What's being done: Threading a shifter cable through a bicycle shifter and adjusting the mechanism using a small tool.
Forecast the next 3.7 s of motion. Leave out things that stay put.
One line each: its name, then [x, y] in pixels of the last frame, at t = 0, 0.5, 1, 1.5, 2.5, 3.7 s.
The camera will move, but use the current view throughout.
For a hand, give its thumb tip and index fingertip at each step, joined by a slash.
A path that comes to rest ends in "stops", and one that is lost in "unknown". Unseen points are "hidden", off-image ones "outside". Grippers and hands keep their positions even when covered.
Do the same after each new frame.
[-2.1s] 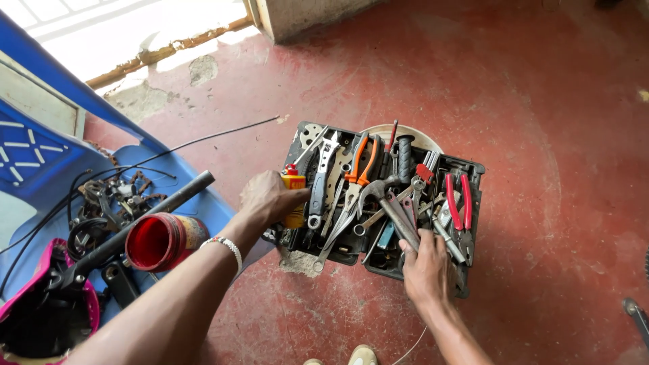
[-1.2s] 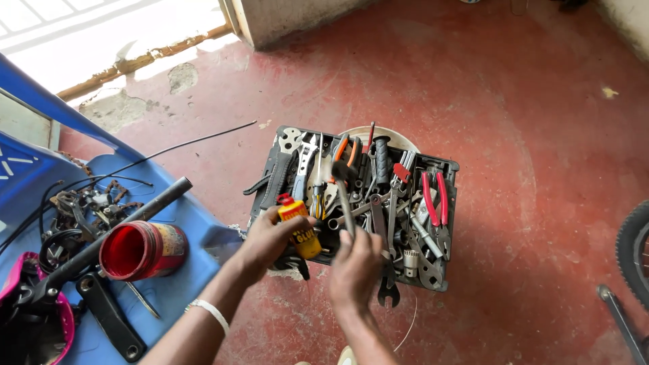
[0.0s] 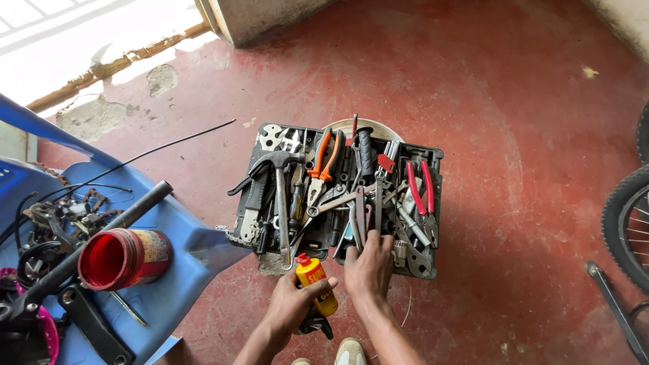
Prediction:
yellow glue bottle with red cap: [317, 286] [322, 286] [314, 288] [323, 287] [333, 280] [327, 219]
black bicycle twist shifter with cable: [312, 322] [317, 321] [311, 324] [321, 324] [331, 315] hidden
flat pedal wrench with red tip: [360, 218] [351, 213] [428, 240] [368, 198] stops
flat pedal wrench with worn reddish handle: [369, 219] [347, 223] [429, 250] [379, 227] stops
red-handled cutting pliers: [423, 196] [423, 196] [423, 196] [423, 196] [434, 194] [435, 192]
long steel ring spanner: [341, 201] [338, 182] stops
left hand: [337, 278]/[323, 280] [339, 281]/[333, 272] [328, 281]/[322, 279] [338, 282]/[330, 279] [345, 272]/[336, 274] [352, 209]/[297, 206]
right hand: [358, 248]/[362, 246] [349, 243]/[355, 231] [430, 246]/[424, 255] [407, 224]/[411, 214] [421, 237]/[425, 221] [428, 216]/[431, 225]

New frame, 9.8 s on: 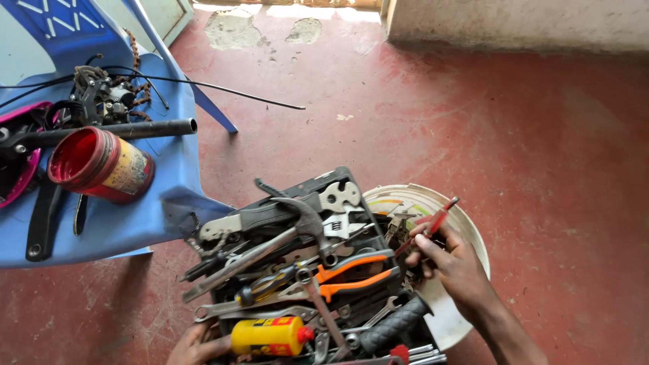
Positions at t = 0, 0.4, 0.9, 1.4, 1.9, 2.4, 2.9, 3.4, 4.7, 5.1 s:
yellow glue bottle with red cap: [270, 337] [335, 316] [359, 303] [371, 326] stops
black bicycle twist shifter with cable: hidden [290, 356] [319, 360] outside hidden hidden hidden hidden hidden hidden
small red-handled screwdriver: [431, 225] [458, 203] [483, 183] [605, 301] hidden hidden hidden hidden hidden hidden
black tray full of tools: [314, 289] [377, 292] [400, 293] [397, 316] stops
left hand: [234, 335]/[239, 316] [298, 320]/[298, 308] [327, 314]/[313, 315] [305, 348]/[302, 352] unknown
right hand: [417, 237]/[413, 234] [451, 215]/[443, 215] [474, 191]/[472, 186] outside/[620, 303] unknown

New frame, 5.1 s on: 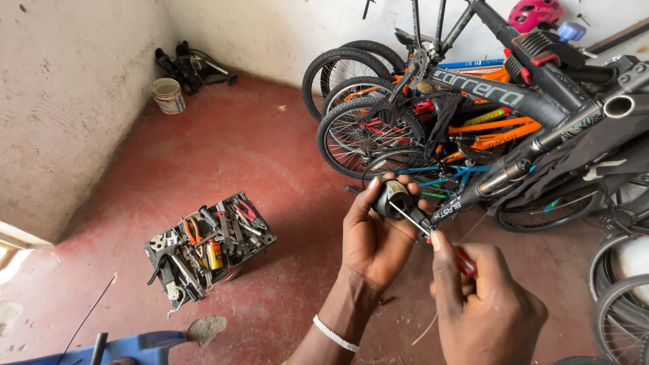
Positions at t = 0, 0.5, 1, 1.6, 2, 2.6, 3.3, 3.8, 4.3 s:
black bicycle twist shifter with cable: [396, 201] [394, 210] [398, 219] [402, 215] [392, 214] [355, 210] [360, 213] [365, 220] [362, 221]
small red-handled screwdriver: [438, 242] [422, 236] [425, 237] [439, 247] [423, 242] [362, 228] [371, 237] [390, 247] [379, 240]
left hand: [378, 181]/[388, 179] [384, 192]/[387, 191] [387, 198]/[392, 199] [390, 197]/[397, 199] [378, 196]/[387, 198] [342, 196]/[347, 195] [349, 197]/[354, 195] [354, 204]/[360, 203] [349, 204]/[355, 205]
right hand: [436, 237]/[451, 258] [429, 245]/[431, 232] [440, 236]/[460, 261] [427, 249]/[436, 226] [421, 248]/[435, 258] [368, 233]/[387, 260] [375, 249]/[392, 275] [382, 247]/[392, 240] [390, 250]/[383, 243]

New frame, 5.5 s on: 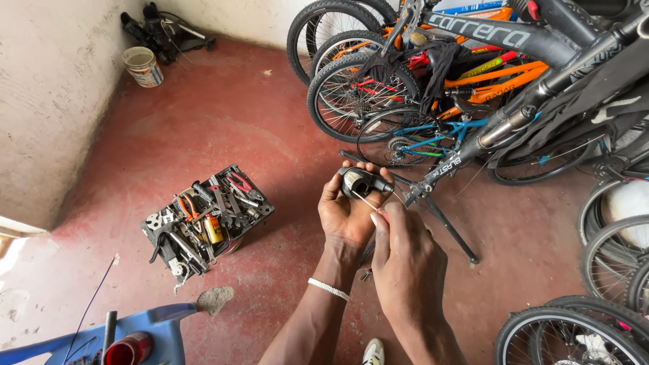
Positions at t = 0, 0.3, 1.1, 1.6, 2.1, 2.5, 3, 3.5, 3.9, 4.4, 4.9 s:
black bicycle twist shifter with cable: [358, 184] [358, 184] [363, 182] [371, 182] [374, 180] [375, 187] [379, 186] [378, 182] [368, 180] stops
small red-handled screwdriver: [377, 210] [384, 210] [393, 210] [398, 214] [402, 209] [383, 196] [373, 209] [397, 217] [376, 209] [370, 204] [370, 201]
left hand: [342, 175]/[346, 166] [343, 172]/[346, 167] [348, 165]/[348, 162] [357, 165]/[360, 157] [364, 164]/[366, 155] [369, 176]/[365, 164] [371, 165]/[379, 157] [361, 160]/[379, 156] [349, 154]/[366, 159] [351, 156]/[370, 162] [357, 158]/[369, 167]
right hand: [380, 216]/[385, 223] [375, 217]/[388, 199] [393, 214]/[399, 216] [396, 219]/[398, 206] [389, 195]/[391, 188] [381, 195]/[385, 196] [373, 210]/[379, 209] [388, 207]/[387, 206] [381, 216]/[372, 201] [375, 207]/[367, 198] [377, 202]/[366, 195]

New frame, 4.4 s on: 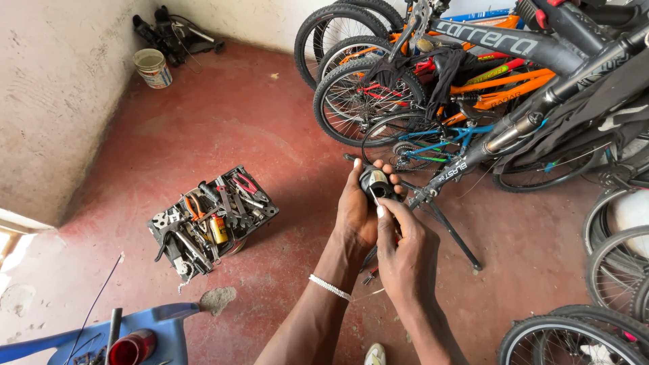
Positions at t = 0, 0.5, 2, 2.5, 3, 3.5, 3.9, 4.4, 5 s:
black bicycle twist shifter with cable: [376, 185] [376, 184] [371, 186] [370, 184] [383, 183] [391, 184] [380, 179] stops
small red-handled screwdriver: [379, 206] [379, 204] [407, 219] [408, 211] [415, 207] [407, 213] [391, 226] [396, 228] [382, 223]
left hand: [360, 159]/[378, 165] [366, 161]/[377, 170] [364, 166]/[385, 164] [357, 163]/[380, 159] [361, 164]/[389, 167] [363, 147]/[415, 185] [357, 145]/[398, 175] [373, 139]/[401, 167] [381, 150]/[399, 173]
right hand: [384, 209]/[376, 201] [386, 204]/[375, 198] [406, 216]/[395, 204] [406, 209]/[399, 217] [399, 203]/[403, 215] [402, 207]/[406, 211] [389, 218]/[384, 204] [397, 228]/[389, 212] [386, 226]/[374, 221]

